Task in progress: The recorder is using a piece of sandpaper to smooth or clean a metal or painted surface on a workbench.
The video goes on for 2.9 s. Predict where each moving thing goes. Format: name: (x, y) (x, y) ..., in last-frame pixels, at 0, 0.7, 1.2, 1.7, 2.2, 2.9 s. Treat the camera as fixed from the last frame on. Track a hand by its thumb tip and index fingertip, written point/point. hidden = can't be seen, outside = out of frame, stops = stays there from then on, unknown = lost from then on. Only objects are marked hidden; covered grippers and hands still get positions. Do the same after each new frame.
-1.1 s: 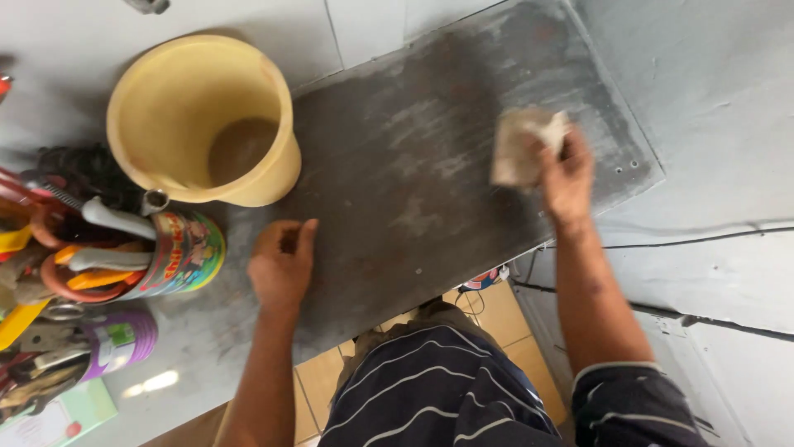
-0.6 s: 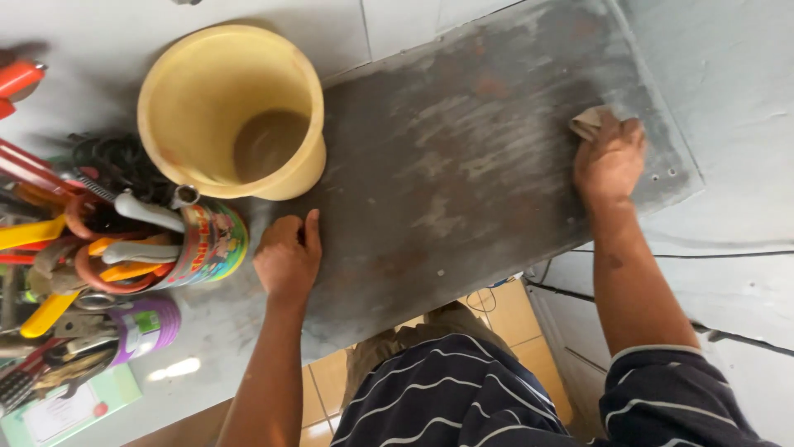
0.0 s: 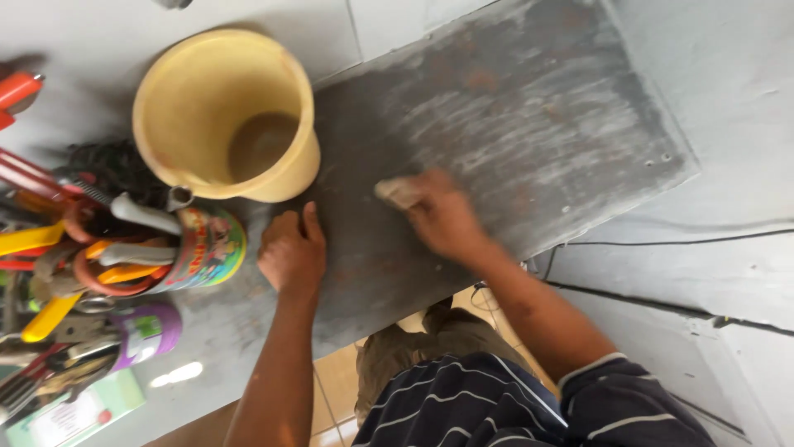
folded beige sandpaper: (401, 192) (587, 61) (393, 152) (608, 9) (463, 82) outside
right hand: (412, 207)/(404, 183) (590, 79)/(603, 53) (401, 164)/(397, 136) (607, 25)/outside (466, 100)/(471, 68) outside

